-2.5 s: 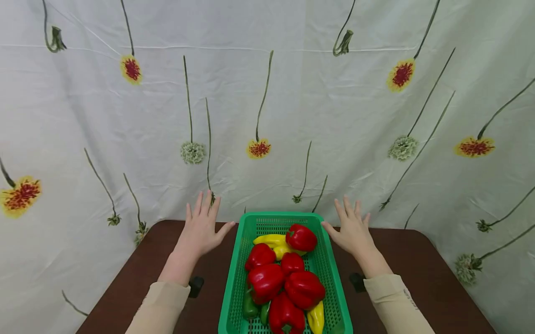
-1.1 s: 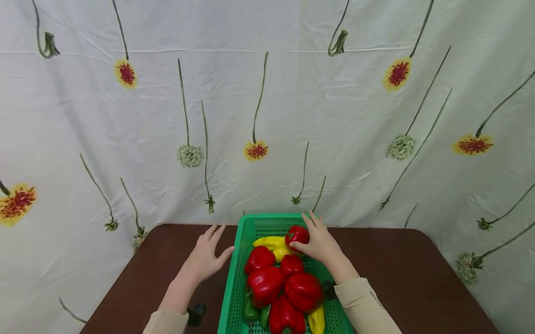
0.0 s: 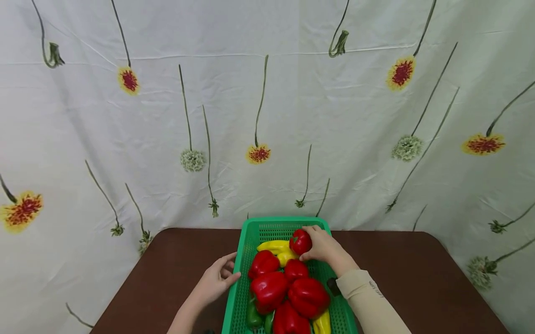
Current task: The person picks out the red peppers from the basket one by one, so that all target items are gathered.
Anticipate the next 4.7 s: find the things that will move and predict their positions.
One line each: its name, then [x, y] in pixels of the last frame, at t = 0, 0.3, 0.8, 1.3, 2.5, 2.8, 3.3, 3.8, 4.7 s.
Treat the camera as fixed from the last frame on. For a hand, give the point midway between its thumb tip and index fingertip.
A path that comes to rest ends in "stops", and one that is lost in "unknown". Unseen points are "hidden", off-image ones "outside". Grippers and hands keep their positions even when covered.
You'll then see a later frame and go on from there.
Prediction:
red bell pepper: [301, 242] [300, 242] [302, 239] [315, 225] [356, 258] [353, 262] stops
right hand: [290, 242] [289, 244] [290, 240] [307, 221] [354, 253] [350, 255] [350, 256] [350, 253] [327, 244]

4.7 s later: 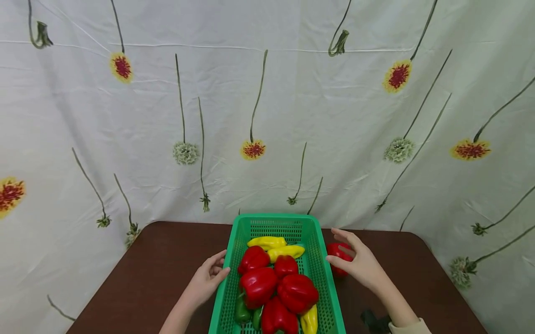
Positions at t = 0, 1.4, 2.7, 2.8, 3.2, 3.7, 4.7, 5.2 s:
red bell pepper: [298, 293] [295, 293] [299, 285] [305, 280] [334, 249] [363, 245] [366, 263] [364, 264]
right hand: [318, 241] [281, 291] [286, 283] [291, 275] [325, 242] [357, 241] [361, 259] [361, 258]

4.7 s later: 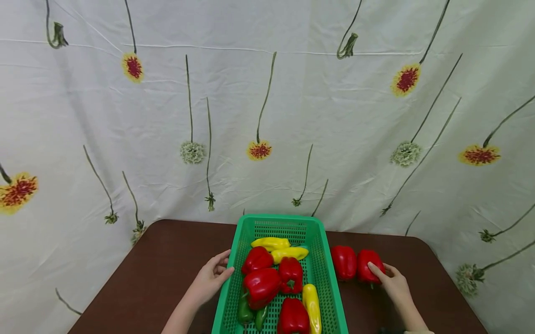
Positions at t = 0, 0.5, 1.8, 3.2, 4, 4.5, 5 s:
red bell pepper: [262, 287] [262, 287] [262, 287] [262, 287] [260, 288] [260, 287] [275, 267]
right hand: [365, 262] [365, 262] [362, 241] [254, 264] [243, 287] [245, 285] [266, 260]

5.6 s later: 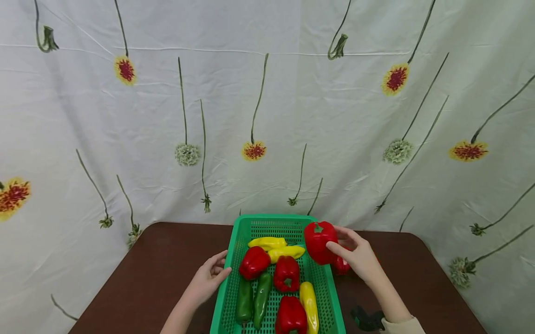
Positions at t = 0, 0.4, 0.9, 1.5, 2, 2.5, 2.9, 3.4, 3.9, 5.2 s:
red bell pepper: [321, 242] [351, 255] [354, 283] [350, 294] stops
right hand: [318, 234] [350, 246] [351, 273] [348, 284] [348, 286] [351, 278] [340, 258] [300, 274] [274, 290] [272, 302]

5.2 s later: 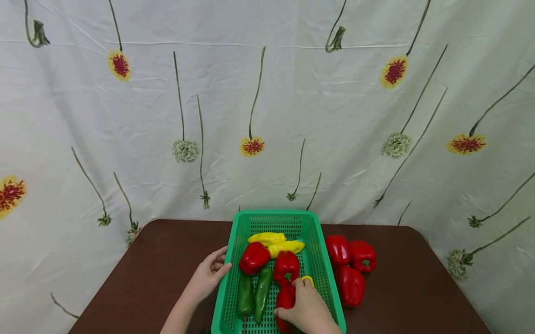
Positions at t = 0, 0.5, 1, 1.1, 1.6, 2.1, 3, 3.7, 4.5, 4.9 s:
red bell pepper: [288, 309] [296, 284] [344, 258] [351, 258] [382, 273] [383, 287] hidden [378, 290] stops
right hand: [273, 297] [283, 273] [339, 248] [347, 248] [377, 262] [375, 277] unknown

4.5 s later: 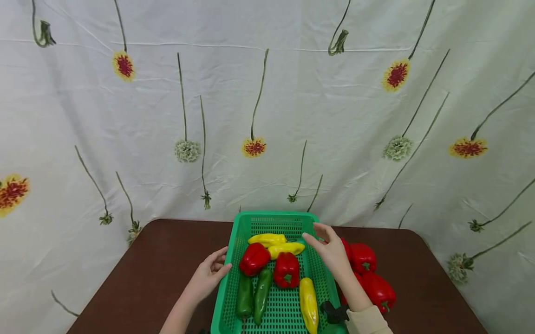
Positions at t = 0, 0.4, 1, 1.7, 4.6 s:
right hand: [298, 229] [276, 238] [273, 253] [274, 258] unknown

